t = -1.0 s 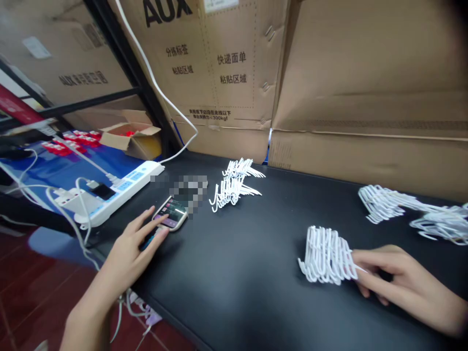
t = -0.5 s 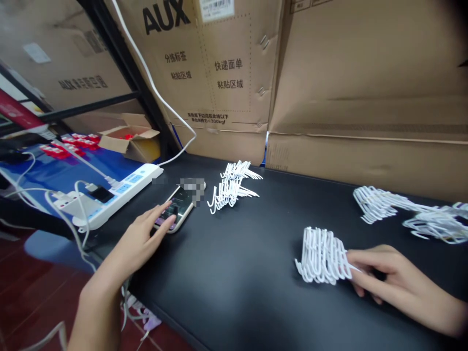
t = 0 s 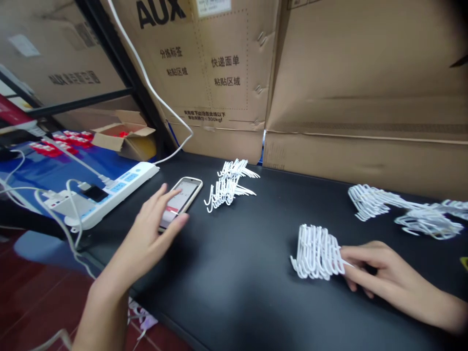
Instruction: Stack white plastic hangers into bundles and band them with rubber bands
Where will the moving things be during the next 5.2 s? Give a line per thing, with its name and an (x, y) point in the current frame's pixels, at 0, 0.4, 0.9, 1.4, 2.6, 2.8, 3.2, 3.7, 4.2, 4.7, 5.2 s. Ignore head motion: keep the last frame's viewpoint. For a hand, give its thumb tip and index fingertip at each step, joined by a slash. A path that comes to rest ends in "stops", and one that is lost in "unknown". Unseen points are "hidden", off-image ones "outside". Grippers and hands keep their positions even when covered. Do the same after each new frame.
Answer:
bundle of white plastic hangers: (318, 253) (334, 238) (335, 254) (331, 242) (362, 231) (370, 236) (368, 240) (353, 222) (343, 217) (341, 213) (322, 205)
yellow rubber band: hidden outside outside outside outside outside (389, 228) (404, 221) (411, 230) (372, 227) (351, 225)
left hand: (185, 216)/(180, 189) (335, 221)/(314, 190) (366, 277)/(342, 264) (367, 272)/(355, 248) (392, 257)/(379, 235) (403, 270)/(393, 242) (392, 279)/(389, 266) (396, 246)/(388, 226) (374, 229)/(369, 216) (367, 217)/(368, 224) (334, 200)/(342, 206)
right hand: (333, 272)/(348, 285) (354, 251)/(363, 272) (355, 267)/(351, 272) (353, 253)/(338, 245) outside outside (394, 273)/(369, 221) (423, 253)/(396, 209) (421, 265)/(390, 210) (364, 239)/(368, 234) (361, 223)/(369, 225)

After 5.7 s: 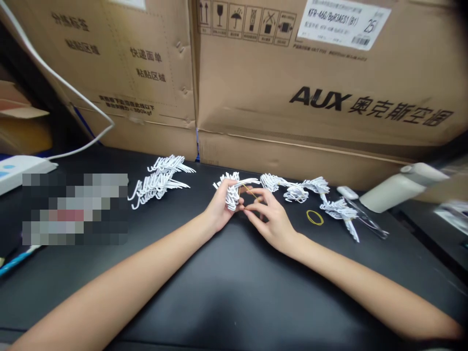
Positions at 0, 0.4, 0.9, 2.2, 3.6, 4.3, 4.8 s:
bundle of white plastic hangers: (231, 189) (231, 190) (235, 191) (249, 202) (268, 223) (267, 216) (265, 204)
yellow rubber band: (247, 193) (245, 194) (247, 197) (271, 184) hidden hidden hidden
left hand: (237, 182)/(244, 184) (238, 183)/(244, 186) (246, 188)/(248, 193) (263, 214)/(268, 201) (270, 239)/(272, 218) (275, 225)/(277, 216) (271, 213)/(271, 203)
right hand: (249, 212)/(244, 213) (253, 215)/(246, 217) (256, 209)/(252, 206) (274, 180)/(274, 171) (270, 232)/(253, 219) (284, 217)/(270, 205) (276, 202)/(276, 193)

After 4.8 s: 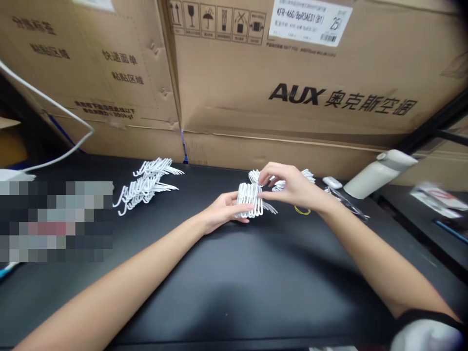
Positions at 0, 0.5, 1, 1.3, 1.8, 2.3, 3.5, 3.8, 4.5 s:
bundle of white plastic hangers: (250, 200) (245, 199) (247, 200) (246, 203) (253, 203) (247, 192) (244, 193) stops
yellow rubber band: hidden hidden hidden hidden hidden hidden (234, 189) (235, 189) (245, 197)
left hand: (256, 208)/(257, 198) (252, 203)/(250, 195) (256, 207)/(257, 194) (257, 213)/(258, 199) (256, 214)/(255, 195) (243, 203)/(238, 201) (249, 199)/(248, 193) (250, 200)/(248, 194) (240, 197)/(235, 193)
right hand: (259, 197)/(260, 188) (258, 201)/(262, 205) (252, 198)/(252, 203) (247, 205)/(248, 211) (257, 188)/(257, 185) (256, 195)/(249, 181) (249, 202)/(248, 206) (247, 202)/(247, 205) (252, 196)/(247, 180)

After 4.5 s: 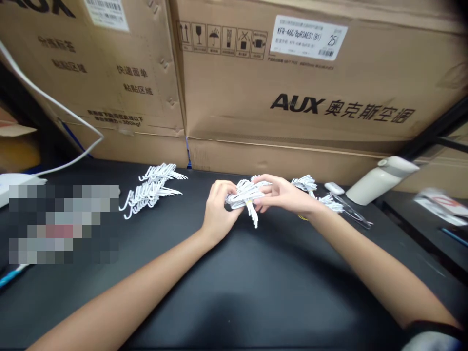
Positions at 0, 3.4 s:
left hand: (243, 202)/(238, 198) (28, 261)/(40, 222)

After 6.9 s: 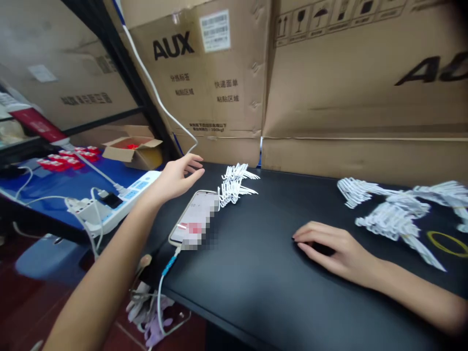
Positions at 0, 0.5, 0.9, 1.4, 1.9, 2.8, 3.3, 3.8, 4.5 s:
loose stack of white plastic hangers: (231, 191) (231, 191) (231, 191) (238, 188) (259, 200) (267, 204) (259, 202) (260, 202) (266, 204)
left hand: (207, 172)/(203, 163) (202, 239)/(183, 203) (216, 226)/(196, 195) (253, 192)/(237, 179) (271, 207)/(266, 187) (275, 215)/(278, 193) (212, 220)/(199, 187) (232, 190)/(221, 167) (274, 198)/(277, 195)
right hand: (304, 247)/(295, 248) (312, 250)/(306, 250) (323, 257)/(318, 258) (320, 255)/(314, 254) (320, 250)/(314, 249) (278, 202)/(276, 206) (280, 204)/(278, 208) stops

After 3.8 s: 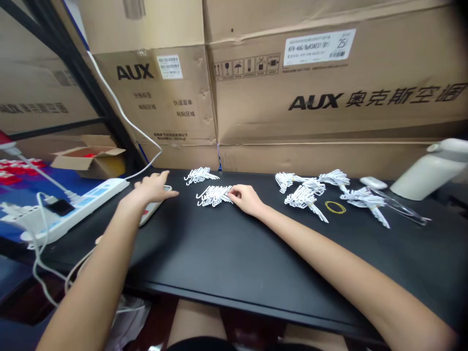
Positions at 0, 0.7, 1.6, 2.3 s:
loose stack of white plastic hangers: (215, 196) (219, 197) (227, 200) (224, 200)
single white plastic hanger: hidden hidden (235, 195) (242, 180)
left hand: (190, 187)/(182, 170) (222, 190)/(228, 189) (230, 197)/(233, 197) (231, 182)/(231, 175)
right hand: (229, 195)/(229, 199) (230, 194)/(230, 199) (243, 194)/(241, 200) (254, 183)/(247, 184)

